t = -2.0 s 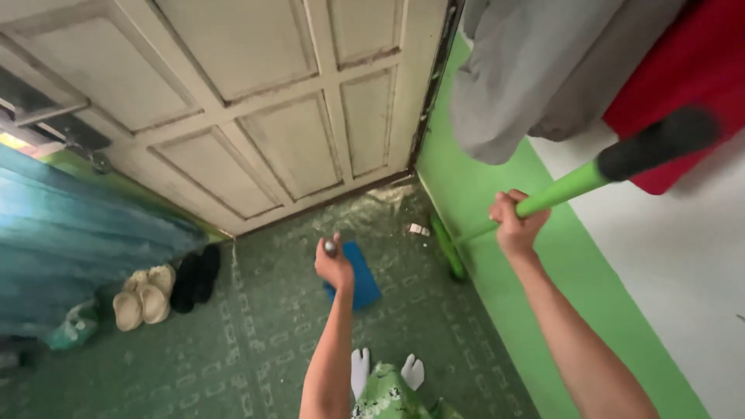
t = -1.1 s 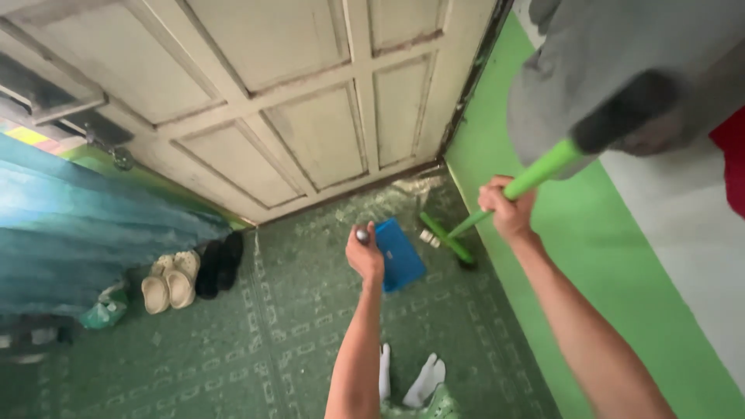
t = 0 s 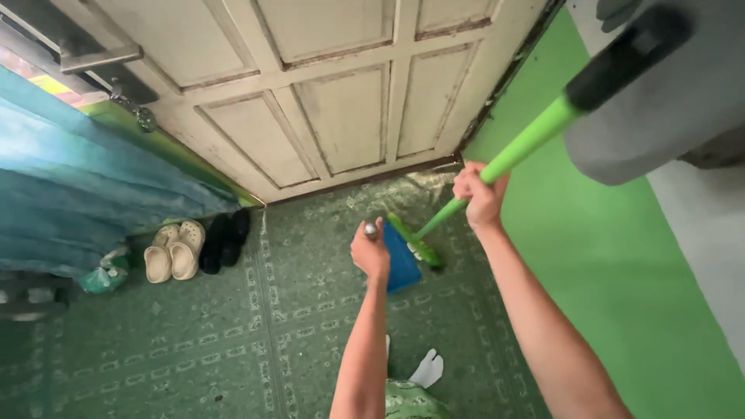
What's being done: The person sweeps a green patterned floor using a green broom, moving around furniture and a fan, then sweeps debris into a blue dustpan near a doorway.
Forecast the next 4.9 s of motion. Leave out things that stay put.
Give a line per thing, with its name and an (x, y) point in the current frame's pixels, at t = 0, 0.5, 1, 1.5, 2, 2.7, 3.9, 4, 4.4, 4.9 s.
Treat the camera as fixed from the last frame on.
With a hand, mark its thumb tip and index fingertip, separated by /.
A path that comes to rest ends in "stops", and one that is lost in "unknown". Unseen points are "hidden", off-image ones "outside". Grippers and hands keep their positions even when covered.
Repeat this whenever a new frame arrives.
green broom: (494, 171) (530, 185) (508, 193) (440, 219) (463, 213) (375, 255) (262, 273) (229, 290) (244, 254) (254, 268)
blue long-handled dustpan: (399, 262) (387, 263) (370, 267) (366, 273) (339, 286) (332, 294) (307, 311) (308, 320) (305, 314) (273, 319)
small white paper scrap: (414, 250) (393, 262) (372, 267) (342, 276) (326, 294) (310, 299) (297, 310) (297, 312) (297, 320) (272, 328)
left hand: (381, 220)/(368, 223) (357, 218)/(348, 228) (350, 239)/(348, 249) (322, 243)/(322, 252) (299, 254)/(298, 263) (284, 276)/(284, 286) (292, 287)/(286, 293) (289, 292)/(284, 294) (274, 298)/(276, 301) (212, 330)/(220, 335)
right hand: (464, 173)/(470, 187) (576, 143)/(583, 164) (478, 192)/(479, 199) (470, 189)/(476, 206) (490, 186)/(491, 196) (396, 216)/(402, 234) (232, 274)/(248, 290) (202, 304)/(228, 315) (197, 253)/(221, 272) (235, 165)/(247, 186)

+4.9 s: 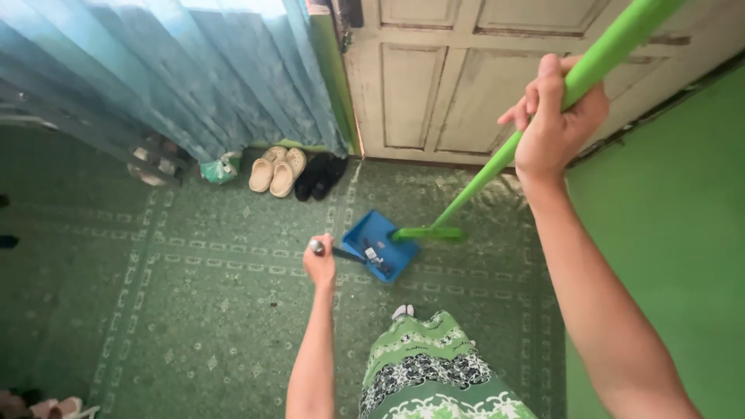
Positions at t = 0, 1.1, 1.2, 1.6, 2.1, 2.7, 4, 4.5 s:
green broom: (503, 157) (418, 192) (425, 195) (533, 169) (670, 156) outside (391, 267) (115, 382)
blue long-handled dustpan: (377, 246) (326, 255) (333, 251) (423, 235) (509, 226) (505, 228) (347, 309) outside
small white paper scrap: (371, 254) (319, 266) (326, 261) (418, 245) (502, 235) (490, 231) (345, 320) outside
left hand: (328, 235)/(330, 242) (285, 247)/(285, 253) (300, 243)/(301, 250) (381, 232)/(381, 238) (440, 217)/(441, 222) (481, 197)/(477, 202) (265, 333)/(272, 339) outside
right hand: (550, 63)/(539, 86) (415, 143)/(436, 176) (424, 148)/(440, 178) (505, 153)/(512, 183) (692, 117)/(696, 127) outside (341, 208)/(370, 237) (65, 389)/(119, 399)

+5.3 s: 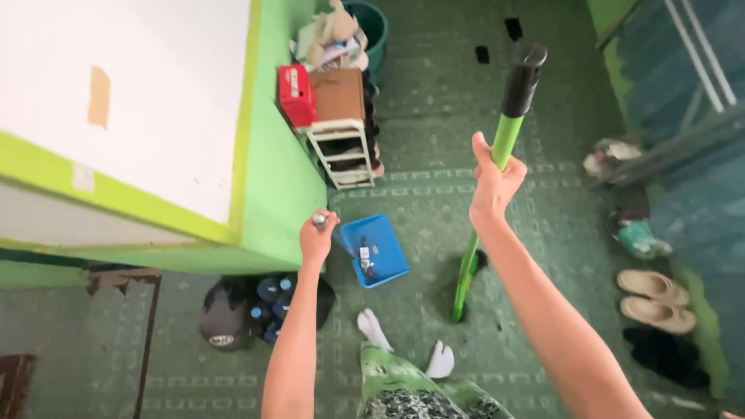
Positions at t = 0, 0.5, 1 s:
green broom: (497, 163) (409, 85) (321, 65)
blue long-handled dustpan: (374, 249) (340, 189) (326, 182)
small white paper scrap: (364, 254) (330, 190) (315, 184)
left hand: (336, 214)/(333, 219) (327, 164)/(321, 165) (316, 164)/(310, 165)
right hand: (476, 135)/(480, 167) (390, 62)/(393, 90) (294, 50)/(310, 81)

